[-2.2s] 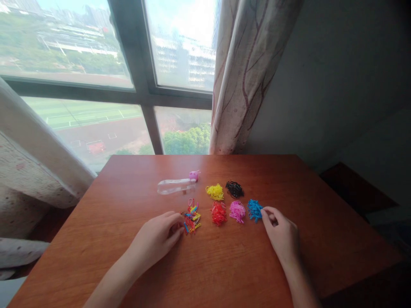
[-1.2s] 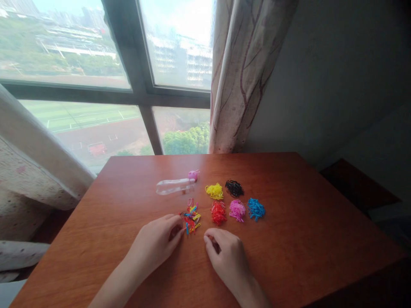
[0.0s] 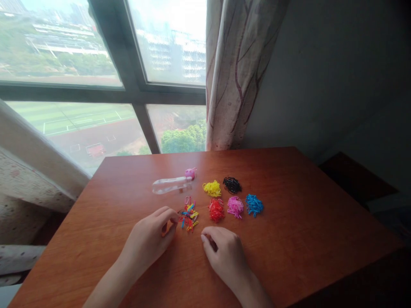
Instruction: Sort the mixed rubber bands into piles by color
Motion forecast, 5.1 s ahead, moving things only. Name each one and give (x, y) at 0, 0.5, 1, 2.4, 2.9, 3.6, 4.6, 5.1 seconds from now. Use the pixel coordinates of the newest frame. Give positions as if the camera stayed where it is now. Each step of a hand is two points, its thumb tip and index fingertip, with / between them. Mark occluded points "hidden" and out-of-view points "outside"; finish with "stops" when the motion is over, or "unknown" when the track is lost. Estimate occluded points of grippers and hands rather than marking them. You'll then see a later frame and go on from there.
blue rubber band: hidden hidden hidden (194, 231) (192, 233) (208, 230) (257, 205) hidden
red rubber band: (179, 216) (181, 218) (185, 226) hidden hidden hidden hidden hidden
left hand: (170, 224)/(174, 228) (171, 227)/(179, 226) (176, 229)/(183, 232) (193, 218)/(196, 220) (179, 232)/(184, 234) stops
right hand: (206, 236)/(203, 242) (207, 236)/(203, 242) (193, 232)/(187, 229) (207, 238)/(200, 239) (201, 236)/(196, 235) (216, 235)/(212, 238) (260, 207)/(260, 207) (235, 222)/(232, 223)

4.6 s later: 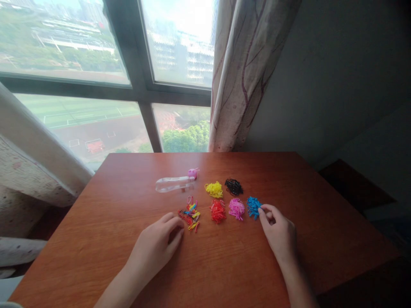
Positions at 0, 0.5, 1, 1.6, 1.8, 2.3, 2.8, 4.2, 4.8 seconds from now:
red rubber band: hidden hidden hidden (190, 223) (202, 221) (214, 208) hidden hidden hidden
red rubber band: hidden hidden hidden hidden hidden hidden hidden (198, 231) (205, 225)
left hand: (179, 230)/(184, 233) (179, 231)/(185, 234) (187, 229)/(186, 235) (183, 228)/(189, 228) (196, 222)/(200, 225) (210, 214)/(211, 214) (188, 225)/(191, 227) (188, 233)/(194, 234) (197, 227)/(200, 231)
right hand: (261, 210)/(261, 210) (237, 224)/(233, 224) (206, 239)/(203, 246) (206, 242)/(203, 249) (207, 242)/(204, 250) (208, 242)/(205, 250) (206, 242)/(203, 249) (207, 242)/(203, 247) (210, 234)/(206, 229)

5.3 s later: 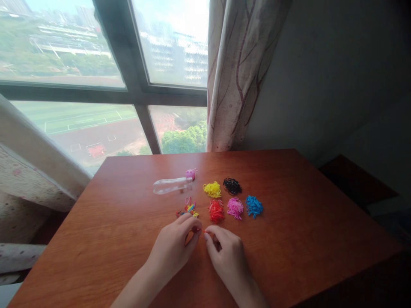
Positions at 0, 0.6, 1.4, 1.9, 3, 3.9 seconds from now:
red rubber band: (203, 231) (222, 216) hidden hidden hidden hidden
yellow rubber band: hidden hidden hidden hidden (193, 214) (204, 191)
left hand: (195, 230)/(199, 235) (175, 225)/(177, 226) (183, 232)/(188, 234) (183, 231)/(188, 233) (189, 221)/(191, 223) (201, 193)/(202, 195)
right hand: (209, 234)/(205, 236) (228, 218)/(225, 221) (219, 228)/(212, 229) (213, 233)/(205, 235) (202, 232)/(200, 235) (204, 231)/(198, 233)

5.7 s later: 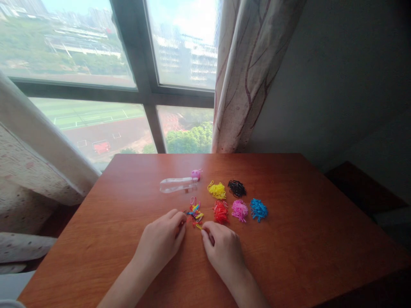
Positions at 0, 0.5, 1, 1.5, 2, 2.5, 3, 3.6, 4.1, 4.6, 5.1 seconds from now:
yellow rubber band: (199, 228) (199, 226) (203, 223) (218, 188) hidden hidden hidden hidden hidden hidden hidden
red rubber band: hidden hidden (195, 224) (196, 226) (200, 231) (215, 215) (217, 208) hidden hidden hidden hidden
left hand: (182, 224)/(185, 227) (182, 229)/(184, 234) (183, 227)/(187, 232) (186, 232)/(191, 236) (191, 236)/(196, 242) (210, 218)/(210, 224) (212, 212)/(212, 214) (186, 224)/(189, 228) (190, 225)/(191, 228) (190, 226)/(190, 228) (186, 225)/(187, 230)
right hand: (207, 231)/(204, 236) (208, 232)/(205, 236) (211, 229)/(206, 232) (222, 189)/(221, 191) (227, 199)/(224, 201) (232, 222)/(227, 223) (230, 225)/(225, 224) (223, 228)/(218, 230) (218, 232)/(213, 234) (218, 232)/(213, 234) (212, 228)/(207, 232)

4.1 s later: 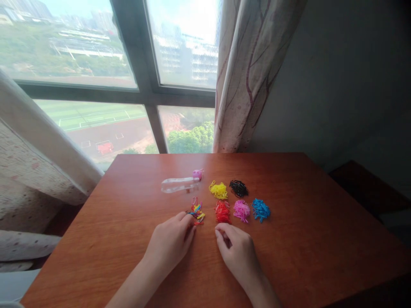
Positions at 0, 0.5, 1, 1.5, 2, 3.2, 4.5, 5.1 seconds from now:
yellow rubber band: hidden hidden (202, 219) (202, 217) (202, 219) (201, 221) (221, 187) hidden
right hand: (220, 233)/(215, 234) (220, 232)/(214, 234) (214, 229)/(209, 233) (208, 219)/(204, 219) (208, 220)/(205, 224) (205, 224)/(199, 224) (224, 189)/(224, 189) (227, 214)/(222, 216)

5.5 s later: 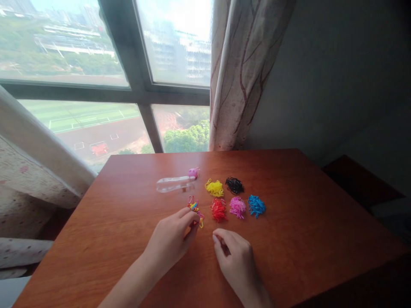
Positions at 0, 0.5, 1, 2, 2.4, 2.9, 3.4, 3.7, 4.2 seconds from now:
red rubber band: (199, 218) (219, 206) hidden hidden hidden hidden hidden hidden hidden
yellow rubber band: (201, 223) (201, 223) (201, 223) (212, 204) (219, 184) (219, 185) hidden hidden hidden
red rubber band: hidden hidden hidden (195, 224) (195, 224) (195, 224) (196, 224) (196, 222) (215, 201)
left hand: (194, 223)/(198, 226) (213, 211)/(213, 215) (193, 219)/(197, 222) (184, 227)/(191, 229) (183, 228)/(190, 231) (183, 228)/(189, 231) (188, 226)/(195, 228) (187, 226)/(194, 226) (210, 205)/(212, 208)
right hand: (219, 237)/(212, 238) (218, 240)/(211, 241) (215, 238)/(209, 242) (218, 207)/(215, 209) (224, 183)/(223, 186) (224, 185)/(222, 187) (211, 229)/(204, 234) (212, 236)/(205, 239) (212, 240)/(204, 242)

